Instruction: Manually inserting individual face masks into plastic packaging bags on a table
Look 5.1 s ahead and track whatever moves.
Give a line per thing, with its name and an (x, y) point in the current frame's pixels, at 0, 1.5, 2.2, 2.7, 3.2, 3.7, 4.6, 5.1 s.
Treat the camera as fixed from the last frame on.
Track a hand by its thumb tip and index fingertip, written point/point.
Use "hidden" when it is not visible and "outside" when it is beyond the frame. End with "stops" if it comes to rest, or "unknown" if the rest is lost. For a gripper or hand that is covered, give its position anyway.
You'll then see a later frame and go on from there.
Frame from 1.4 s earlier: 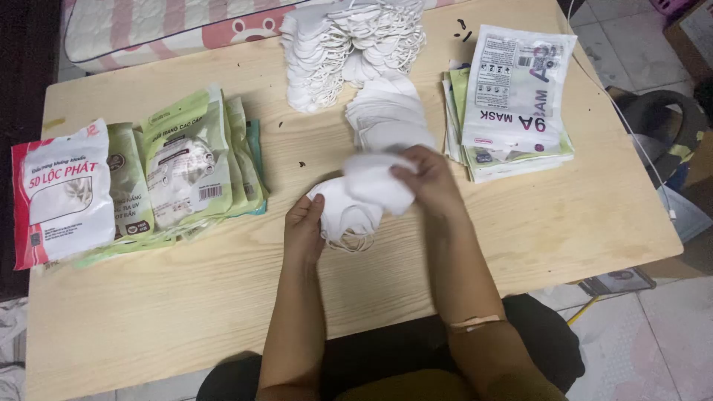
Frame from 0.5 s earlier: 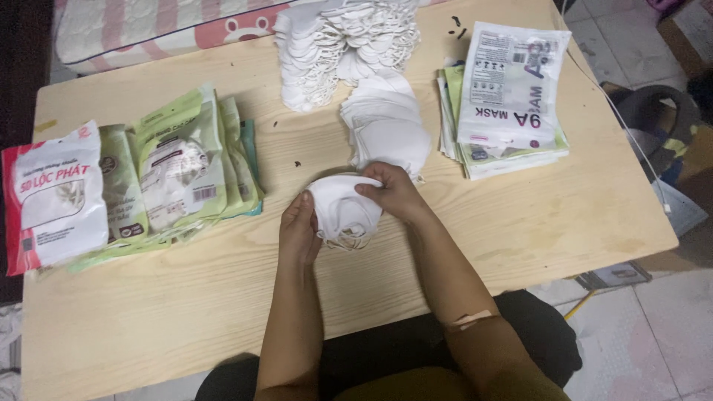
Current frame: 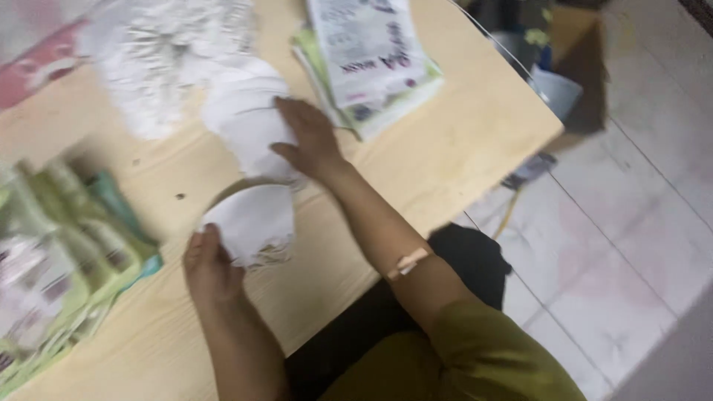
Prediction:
stack of white face masks: (254, 223) (250, 233) (250, 238) (253, 234) (252, 228) (246, 235) stops
white folded face mask: (263, 143) (237, 225) hidden hidden hidden hidden hidden hidden
white folded face mask: hidden (266, 144) (258, 194) (251, 223) hidden hidden hidden hidden
white folded face mask: hidden hidden hidden (271, 143) (262, 145) (245, 171) (248, 220) hidden
right hand: (273, 145)/(275, 100) (250, 193)/(253, 181) (267, 175)/(272, 162) (248, 203)/(247, 190) (277, 152)/(281, 110) (253, 165)/(260, 147) (282, 154)/(284, 118) (277, 148)/(284, 134)

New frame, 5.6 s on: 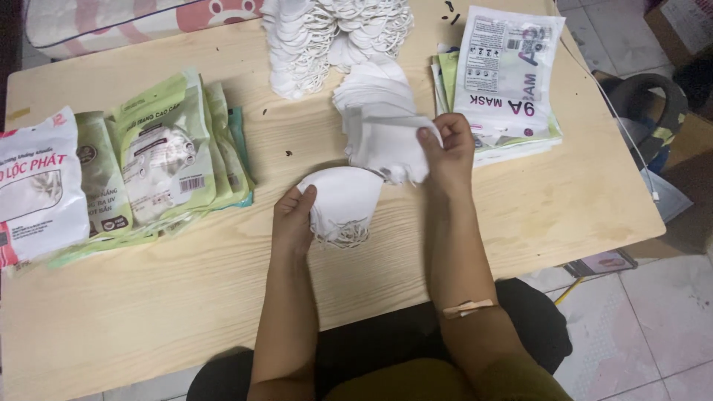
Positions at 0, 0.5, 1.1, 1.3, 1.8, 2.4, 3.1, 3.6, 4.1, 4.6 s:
stack of white face masks: (342, 203) (340, 210) (335, 200) (336, 205) (333, 201) (334, 208) (342, 216) (346, 217) (331, 211) (339, 206)
white folded face mask: (394, 147) (344, 192) hidden hidden hidden hidden hidden hidden hidden hidden
white folded face mask: hidden (386, 134) (376, 157) (341, 181) hidden hidden hidden hidden hidden hidden
left hand: (315, 185)/(318, 178) (307, 183)/(311, 173) (309, 183)/(310, 173) (308, 179)/(313, 172) (305, 190)/(299, 183) (285, 199)/(316, 181) (304, 212)/(326, 175) (300, 200)/(312, 178) (312, 197)/(328, 191) (320, 185)/(317, 185)
right hand: (423, 128)/(436, 126) (361, 166)/(369, 161) (387, 145)/(402, 129) (356, 170)/(369, 141) (371, 193)/(357, 168) (345, 231)/(350, 180) (354, 224)/(352, 183) (350, 222)/(356, 198) (356, 190)/(344, 182) (342, 193)/(339, 176)

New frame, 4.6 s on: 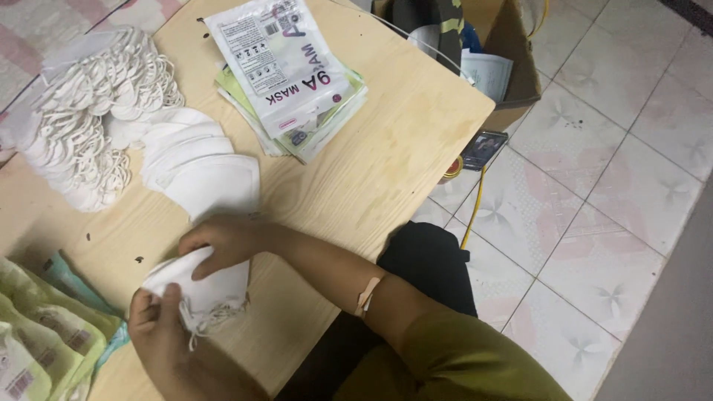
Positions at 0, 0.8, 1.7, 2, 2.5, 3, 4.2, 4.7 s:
stack of white face masks: (205, 290) (193, 299) (187, 313) stops
left hand: (172, 285)/(169, 288) (134, 298)/(160, 292) (121, 302)/(158, 294) (121, 302)/(157, 296) (119, 303)/(155, 297) stops
right hand: (194, 280)/(186, 263) (191, 298)/(165, 277) (192, 297)/(182, 290) (179, 288)/(150, 274) (188, 310)/(171, 298) (176, 308)/(165, 302) (182, 301)/(169, 297) (174, 304)/(156, 302)

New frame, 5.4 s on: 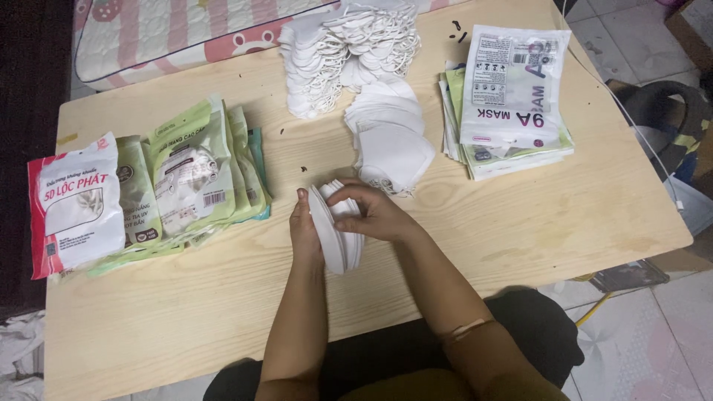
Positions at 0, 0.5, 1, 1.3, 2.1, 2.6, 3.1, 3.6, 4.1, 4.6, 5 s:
stack of white face masks: (335, 227) (335, 226) (338, 227) (342, 227) (338, 185) (339, 189) (333, 182) (324, 193) (210, 234) (266, 214) (386, 220)
white 9A MASK plastic bag: (514, 87) (514, 87) (514, 87) (514, 87) (514, 87) (514, 87) (514, 86) (509, 85) (415, 113) (334, 249) (325, 246)
left hand: (301, 183)/(319, 197) (302, 184)/(320, 197) (304, 189)/(320, 196) (307, 194)/(319, 202) (334, 210)/(320, 199) (335, 222)/(323, 189) (334, 212)/(323, 184) (327, 217)/(327, 204) (250, 255)/(235, 243) (286, 240)/(297, 246) (375, 253)/(367, 221)
right hand: (335, 227)/(328, 205) (341, 222)/(330, 187) (337, 223)/(329, 199) (346, 217)/(337, 171) (353, 206)/(352, 151) (370, 204)/(357, 151) (502, 140)/(501, 119) (509, 141)/(504, 131) (475, 137)/(468, 141) (379, 231)/(357, 230) (393, 236)/(379, 212)

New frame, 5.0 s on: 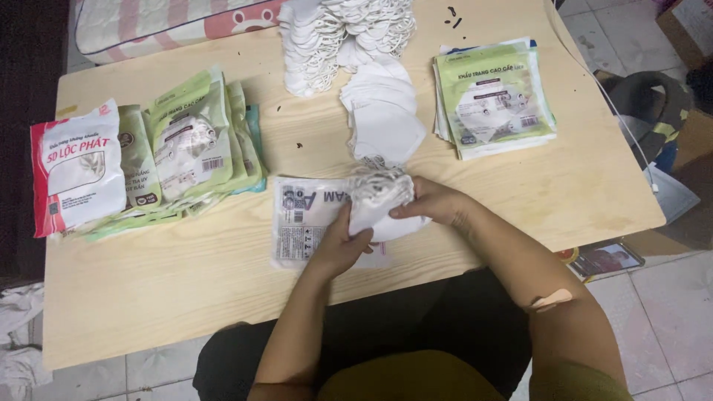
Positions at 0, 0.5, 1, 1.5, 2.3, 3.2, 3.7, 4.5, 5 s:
stack of white face masks: (382, 200) (389, 193) (372, 202) (361, 215) (343, 216) (323, 228) (350, 250) (343, 234) (346, 228)
white 9A MASK plastic bag: (323, 223) (314, 231) (301, 238) (297, 238) (311, 231) (327, 237) (355, 249) (339, 221) (345, 214)
left hand: (372, 230)/(364, 201) (363, 226)/(352, 208) (340, 228)/(329, 207) (343, 233)/(329, 212) (357, 232)/(355, 219) (375, 243)/(375, 232) (329, 224)/(330, 220) (321, 217)/(316, 215) (322, 226)/(318, 219)
right hand: (389, 216)/(376, 193) (395, 198)/(385, 177) (381, 214)/(371, 190) (369, 227)/(360, 205) (359, 231)/(349, 216) (337, 227)/(331, 224) (347, 211)/(343, 194) (350, 209)/(349, 195) (362, 176)/(360, 173)

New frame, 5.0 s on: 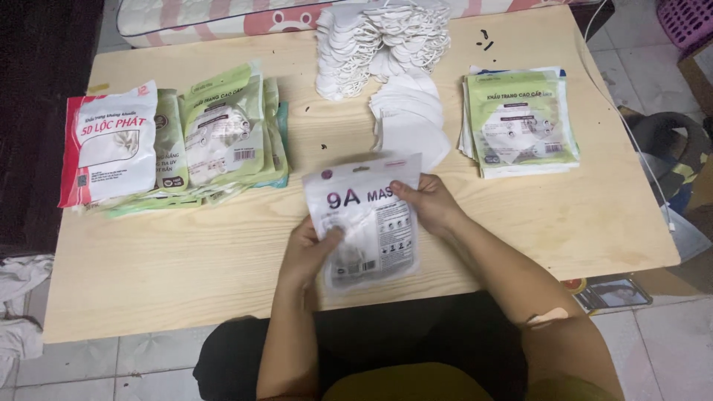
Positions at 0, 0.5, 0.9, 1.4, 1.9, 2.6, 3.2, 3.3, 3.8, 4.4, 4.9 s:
stack of white face masks: (363, 235) (372, 219) (391, 190) (318, 163) (209, 130) (194, 138) stops
white 9A MASK plastic bag: (365, 221) (376, 206) (400, 175) (321, 148) (212, 121) (200, 129) stops
white folded face mask: (416, 138) (416, 138) (416, 138) (416, 138) (416, 138) (416, 138) (410, 133) (402, 152) (375, 180) stops
left hand: (343, 230)/(340, 222) (353, 230)/(354, 210) (354, 239)/(345, 201) (307, 234)/(296, 219) (246, 258)/(213, 250) (329, 225)/(314, 211) (349, 164)/(352, 157) (344, 163)/(350, 155) (349, 168)/(357, 160) (355, 162)/(362, 166) (350, 163)/(356, 165)
right hand: (389, 185)/(387, 182) (405, 166)/(405, 168) (436, 146)/(431, 141) (331, 185)/(338, 164) (195, 124)/(225, 102) (416, 138)/(429, 116) (416, 137)/(423, 129) (410, 144)/(419, 133) (407, 138)/(416, 120) (409, 149)/(421, 124) (416, 137)/(417, 121)

